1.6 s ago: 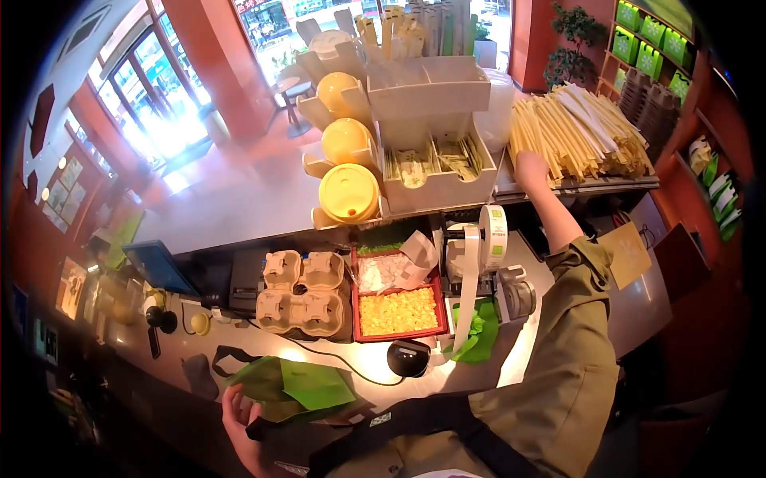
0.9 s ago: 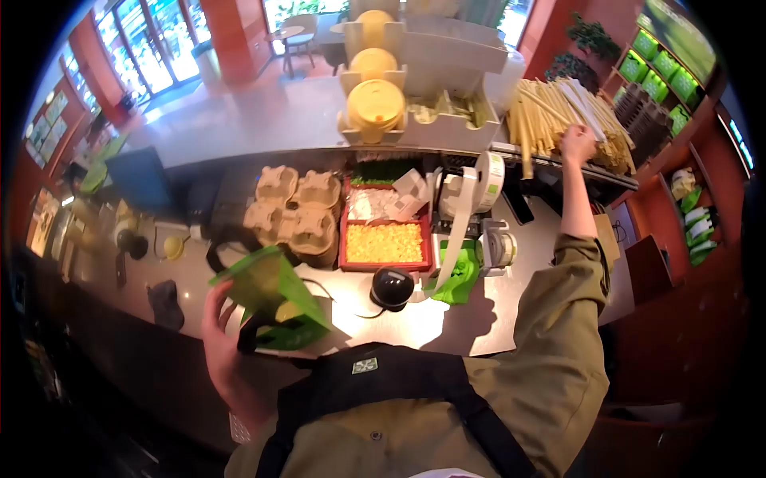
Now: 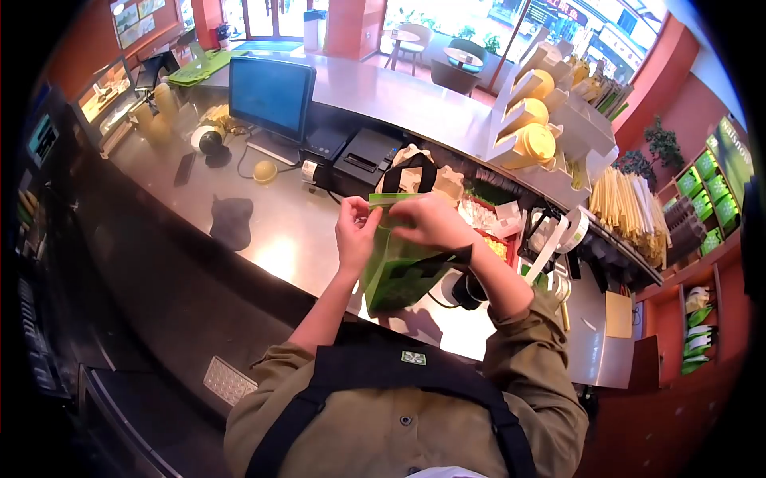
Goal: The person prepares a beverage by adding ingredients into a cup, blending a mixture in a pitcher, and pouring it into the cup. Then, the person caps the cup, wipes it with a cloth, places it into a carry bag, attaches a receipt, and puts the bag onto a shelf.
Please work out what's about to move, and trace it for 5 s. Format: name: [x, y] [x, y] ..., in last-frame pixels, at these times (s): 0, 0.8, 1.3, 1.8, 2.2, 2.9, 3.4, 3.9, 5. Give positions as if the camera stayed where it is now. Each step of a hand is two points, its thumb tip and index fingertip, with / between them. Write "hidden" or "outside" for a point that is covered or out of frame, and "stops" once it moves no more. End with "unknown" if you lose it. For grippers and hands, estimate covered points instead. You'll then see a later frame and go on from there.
green carry bag with black handles: [401, 257] [411, 254] [397, 266] [403, 273] [395, 273] stops
white paper receipt: [507, 220] [507, 220] [507, 220] [507, 220] [519, 216] [488, 268] [529, 280] [532, 275] [515, 265]
small white and green sticker: hidden hidden hidden hidden hidden hidden [559, 261] [576, 260] [546, 267]
left hand: [378, 210]/[368, 206] [401, 265]/[392, 232] [381, 237]/[390, 235] [408, 250]/[388, 250] [420, 325]/[427, 292] [512, 255]/[513, 253] [558, 268]/[557, 265] [567, 267]/[568, 263] [535, 286]/[536, 283]
right hand: [403, 228]/[397, 218] [434, 275]/[443, 256] [425, 257]/[440, 245] [455, 257]/[444, 250] [517, 223]/[521, 220] [545, 264]/[546, 267] [556, 311]/[556, 307] [588, 258]/[587, 257] [554, 277]/[557, 273]

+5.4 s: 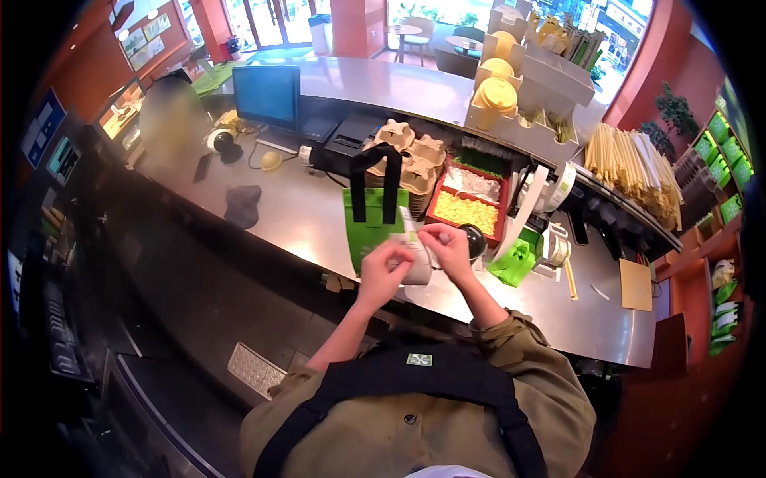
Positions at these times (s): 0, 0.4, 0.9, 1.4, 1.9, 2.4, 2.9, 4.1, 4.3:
green carry bag with black handles: [373, 227] [374, 230] [376, 260] [512, 388] [592, 423] [638, 422] [682, 417] [693, 307] [688, 311]
white paper receipt: [413, 261] [380, 249] [402, 281] [537, 414] [606, 441] [648, 433] [684, 428] [688, 303] [682, 310]
small white and green sticker: [408, 227] [379, 220] hidden hidden hidden hidden [688, 417] [692, 319] [691, 312]
left hand: [408, 261]/[408, 259] [368, 207]/[337, 183] [373, 249]/[366, 240] [537, 391]/[534, 380] [616, 423]/[615, 421] [657, 421]/[655, 420] [695, 413]/[695, 411] [641, 418]/[635, 422] [642, 422]/[639, 426]
right hand: [422, 237]/[421, 233] [397, 221]/[400, 220] [486, 353]/[486, 351] [554, 470]/[556, 469] [600, 422]/[599, 419] [655, 416]/[651, 411] [695, 417]/[694, 415] [700, 306]/[698, 309] [695, 311]/[694, 313]

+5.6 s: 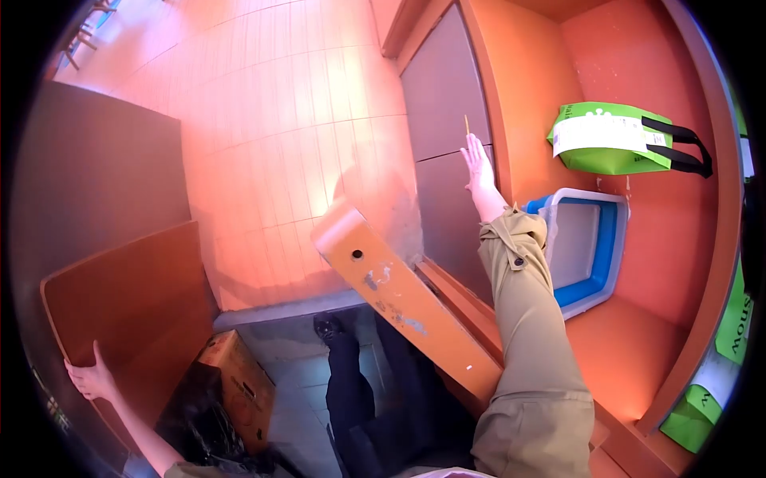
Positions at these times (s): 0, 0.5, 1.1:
brown cabinet door: [452, 215] [451, 223] [474, 435]
wooden swing gate with latch: [132, 317] [137, 327] [157, 416]
wooden swing gate with chipped edge: [407, 305] [407, 305] [309, 450]
left hand: [87, 344]/[64, 359] [88, 344]/[67, 357] [189, 461]/[136, 448]
right hand: [469, 184]/[463, 146] [461, 186]/[460, 150] [315, 429]/[279, 396]

